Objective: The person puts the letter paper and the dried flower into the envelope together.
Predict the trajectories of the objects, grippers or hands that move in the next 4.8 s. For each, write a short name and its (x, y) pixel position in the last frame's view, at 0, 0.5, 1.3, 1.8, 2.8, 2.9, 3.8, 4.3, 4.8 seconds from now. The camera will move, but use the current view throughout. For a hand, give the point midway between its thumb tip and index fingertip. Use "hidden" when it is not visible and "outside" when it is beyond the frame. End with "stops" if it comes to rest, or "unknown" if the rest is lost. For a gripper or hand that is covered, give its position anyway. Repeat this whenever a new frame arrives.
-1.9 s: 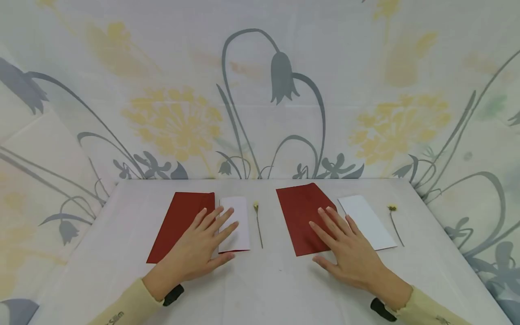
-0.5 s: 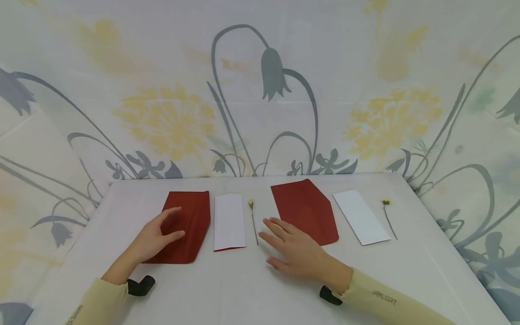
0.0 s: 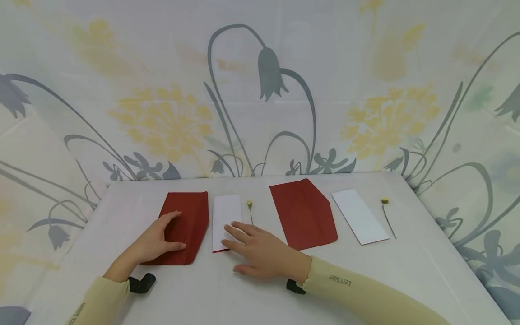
left hand: (187, 228) (186, 228) (189, 229) (189, 231) (188, 235) (189, 236) (189, 237) stops
right hand: (231, 255) (206, 261) unknown

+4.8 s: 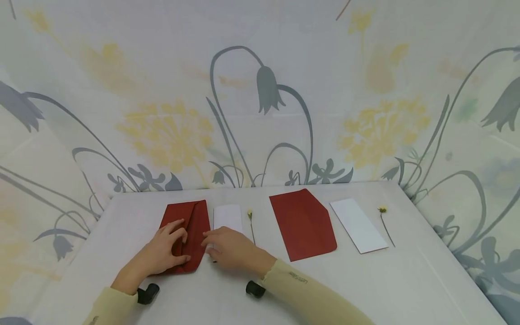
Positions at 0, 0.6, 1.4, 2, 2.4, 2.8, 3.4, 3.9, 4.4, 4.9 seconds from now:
right hand: (208, 247) (235, 227) (233, 232) (233, 233) (234, 233) (234, 233) (234, 231) (236, 228) (237, 225) (238, 223)

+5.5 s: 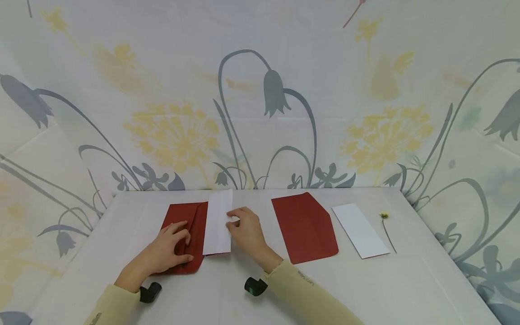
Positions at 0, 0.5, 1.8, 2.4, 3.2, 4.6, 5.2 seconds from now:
folded white letter paper: (218, 224) (211, 226) (200, 235) (195, 235) (193, 233) (191, 234) (189, 233)
right hand: (230, 219) (223, 222) (211, 233) (205, 233) (198, 231) (196, 230) (192, 230)

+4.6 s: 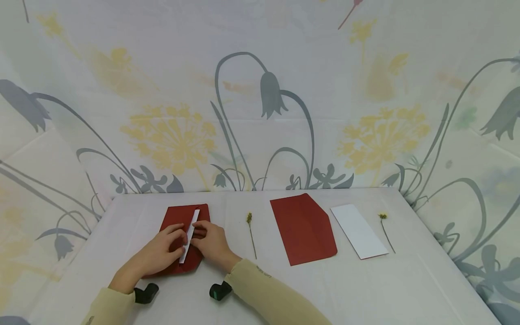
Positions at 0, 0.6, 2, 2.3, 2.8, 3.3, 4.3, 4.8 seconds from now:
right hand: (194, 231) (191, 232) (220, 223) (230, 220) (246, 219) (254, 224) (249, 232) (250, 232)

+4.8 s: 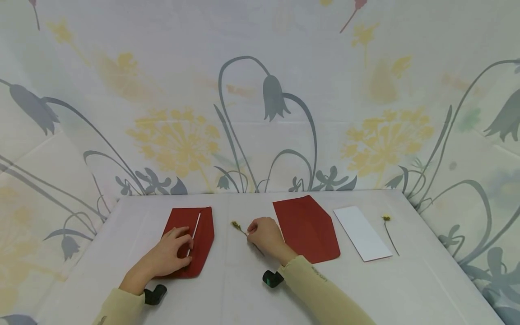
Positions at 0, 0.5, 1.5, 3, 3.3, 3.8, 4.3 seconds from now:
dried yellow flower: (248, 237) (245, 233) (244, 236) (214, 233) (202, 231) stops
right hand: (253, 234) (249, 231) (246, 234) (215, 228) (204, 227) (199, 230) (204, 225)

